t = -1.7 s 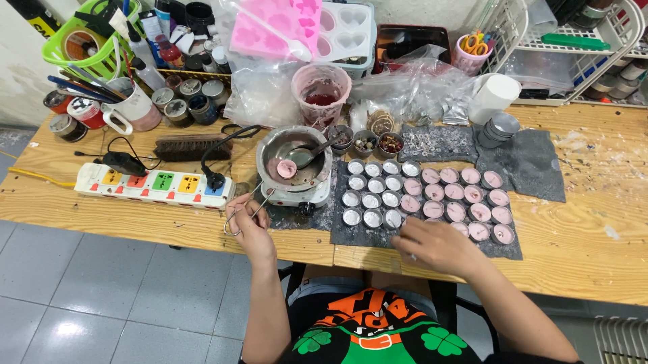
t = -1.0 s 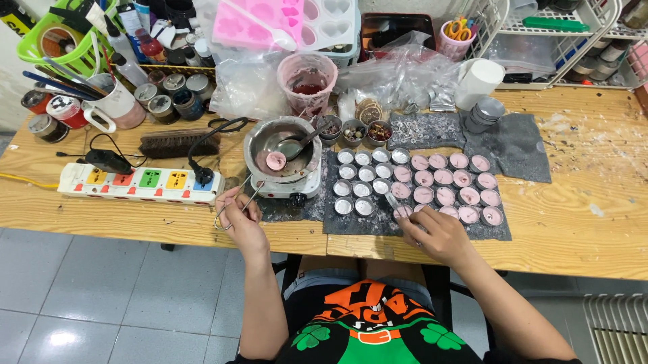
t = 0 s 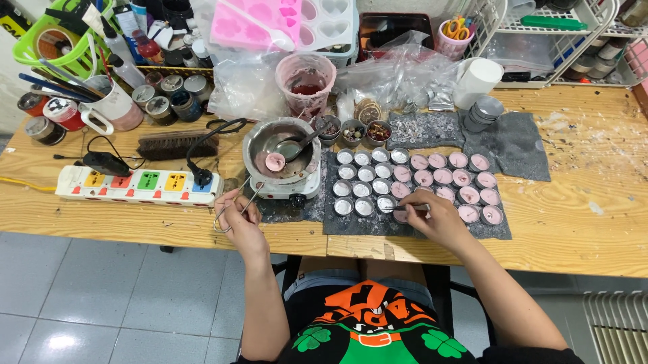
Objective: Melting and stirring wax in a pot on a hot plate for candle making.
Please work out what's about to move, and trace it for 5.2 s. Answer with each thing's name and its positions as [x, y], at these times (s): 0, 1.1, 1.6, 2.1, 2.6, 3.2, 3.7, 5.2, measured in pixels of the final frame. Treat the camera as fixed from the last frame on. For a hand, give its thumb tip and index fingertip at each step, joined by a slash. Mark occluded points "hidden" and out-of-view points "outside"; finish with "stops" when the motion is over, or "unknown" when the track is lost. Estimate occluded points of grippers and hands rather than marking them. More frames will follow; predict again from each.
metal spoon: [301, 145] [301, 145] [293, 149] [300, 151] [302, 161] [301, 155] [307, 142] [306, 147]
metal tweezers: [406, 207] hidden hidden [348, 186] stops
pink wax disc: [274, 162] [274, 162] [276, 161] [286, 159] [276, 166] [286, 156] [293, 151] [294, 154]
right hand: [406, 210]/[403, 204] [316, 139]/[310, 135] [302, 151]/[299, 146] [306, 145]/[306, 142] [306, 157]/[300, 152] [310, 152]/[304, 144] [320, 146]/[317, 141] [320, 162]/[315, 156]

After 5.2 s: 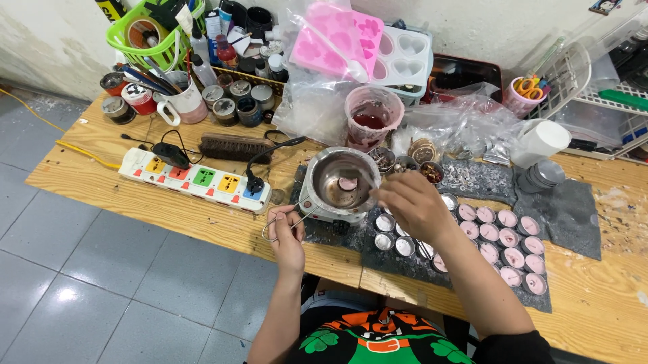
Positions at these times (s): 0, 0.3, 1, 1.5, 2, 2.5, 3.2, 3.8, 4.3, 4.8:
metal spoon: [360, 179] [361, 185] [358, 186] [358, 188] [366, 176] [357, 183] [352, 177] [350, 180] [352, 177] [353, 195]
pink wax disc: [347, 183] [347, 179] [343, 180] [340, 193] [341, 190] [340, 189] [335, 193] stops
right hand: [376, 200]/[373, 194] [375, 217]/[367, 205] [377, 215]/[367, 205] [376, 183]/[374, 184] [385, 183]/[383, 180] [369, 185]/[369, 183] [368, 174]/[367, 173] [365, 177]/[365, 174] [373, 169]/[370, 169] [364, 209]/[365, 199]

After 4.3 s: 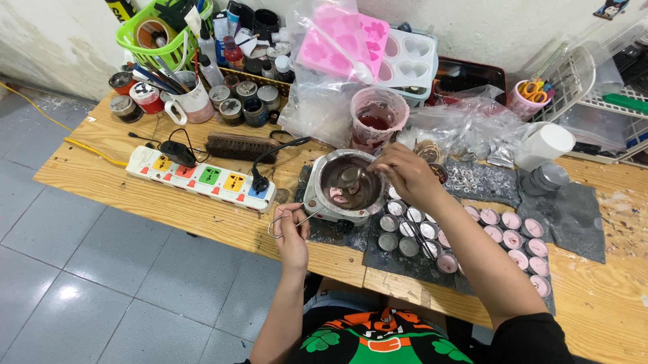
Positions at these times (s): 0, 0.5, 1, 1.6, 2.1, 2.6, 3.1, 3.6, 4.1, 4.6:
metal spoon: [356, 175] [357, 193] [356, 189] [364, 185] [366, 184] [364, 188] [365, 184] [361, 180] [352, 178] [362, 186]
right hand: [377, 167]/[375, 167] [368, 206]/[369, 197] [367, 213]/[363, 202] [376, 205]/[374, 195] [378, 207]/[377, 198] [379, 211]/[375, 204] [389, 191]/[389, 189] [379, 173]/[381, 173] [363, 171]/[369, 174] [372, 173]/[376, 174]

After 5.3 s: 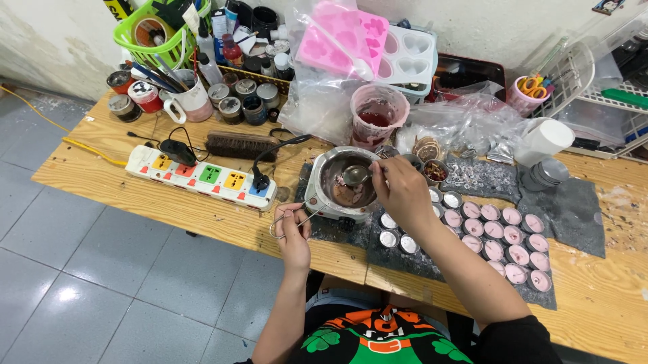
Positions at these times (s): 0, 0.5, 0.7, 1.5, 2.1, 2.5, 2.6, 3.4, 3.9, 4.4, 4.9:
metal spoon: [360, 175] [355, 173] [358, 173] [375, 189] stops
metal tweezers: [428, 243] [428, 243] [428, 243] [428, 243] [430, 225] [473, 183] [464, 191] [356, 176] [371, 165] [435, 163] [493, 177]
left hand: [289, 210]/[301, 209] [289, 211]/[301, 208] [289, 210]/[301, 209] [288, 210]/[300, 208] [284, 203]/[296, 202] [278, 182]/[290, 184] [278, 179]/[291, 182] [276, 181]/[289, 183] [279, 186]/[293, 187] [297, 211]/[303, 210] [296, 217]/[304, 217]
right hand: [374, 168]/[378, 167] [366, 171]/[372, 173] [370, 173]/[373, 173] [424, 193]/[430, 193] [420, 231]/[432, 231] [459, 183]/[466, 178] [441, 175]/[447, 165] [365, 167]/[368, 160] [375, 163]/[377, 157] [443, 156]/[450, 154] [489, 173]/[498, 175]

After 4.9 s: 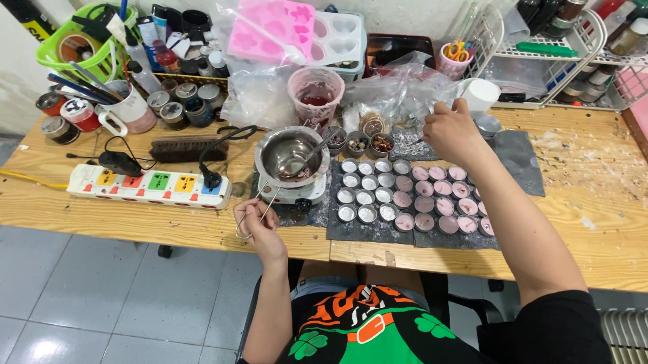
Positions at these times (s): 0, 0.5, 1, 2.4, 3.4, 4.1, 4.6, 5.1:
steel melting pot with wire handle: [292, 157] [293, 157] [294, 158] [307, 166] [307, 166] [307, 166] [302, 163] [302, 162]
metal spoon: [308, 158] [308, 158] [308, 158] [317, 163] [308, 148] [309, 158] [300, 145] [321, 150]
metal tweezers: [423, 138] [428, 141] [433, 145] hidden [373, 203] hidden hidden [379, 186]
left hand: [249, 207]/[258, 206] [246, 207]/[255, 207] [239, 207]/[249, 206] [242, 198]/[254, 199] [242, 199]/[254, 201] [242, 200]/[254, 200] [253, 205]/[258, 205] [304, 234]/[317, 212]
right hand: [425, 137]/[434, 137] [449, 133]/[450, 135] [421, 144]/[423, 136] [335, 163]/[335, 159] [346, 176]/[336, 168] [339, 162]/[337, 159] [332, 146]/[328, 139] [379, 183]/[391, 182]

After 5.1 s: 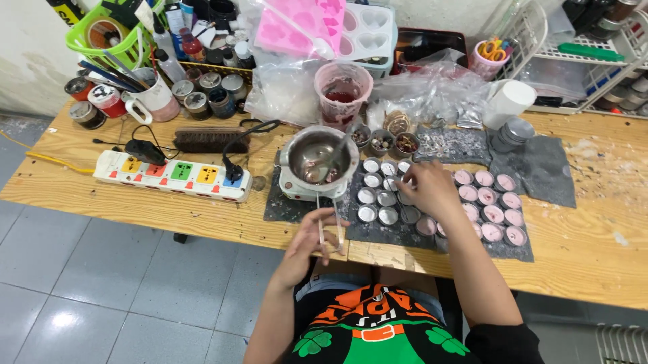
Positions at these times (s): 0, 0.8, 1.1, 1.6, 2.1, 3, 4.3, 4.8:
metal spoon: [333, 155] [333, 155] [333, 155] [333, 155] [333, 155] [333, 155] [332, 135] [328, 137]
metal tweezers: [396, 186] [476, 162] [479, 180] [474, 182] [409, 157] [401, 183] hidden hidden
pink tealight candle: hidden [435, 183] [435, 183] [437, 180] [356, 147] [314, 162] stops
left hand: [319, 231]/[332, 210] [404, 170]/[395, 144] [405, 166]/[399, 143] [407, 176]/[406, 158] [351, 222]/[341, 200] [249, 171]/[261, 175] [255, 170]/[264, 172] [255, 170]/[265, 173]
right hand: [396, 183]/[408, 182] [478, 173]/[480, 162] [477, 177]/[482, 177] [470, 180]/[480, 173] [400, 150]/[411, 145] [400, 186]/[410, 188] [354, 140]/[352, 136] [354, 145]/[350, 140]

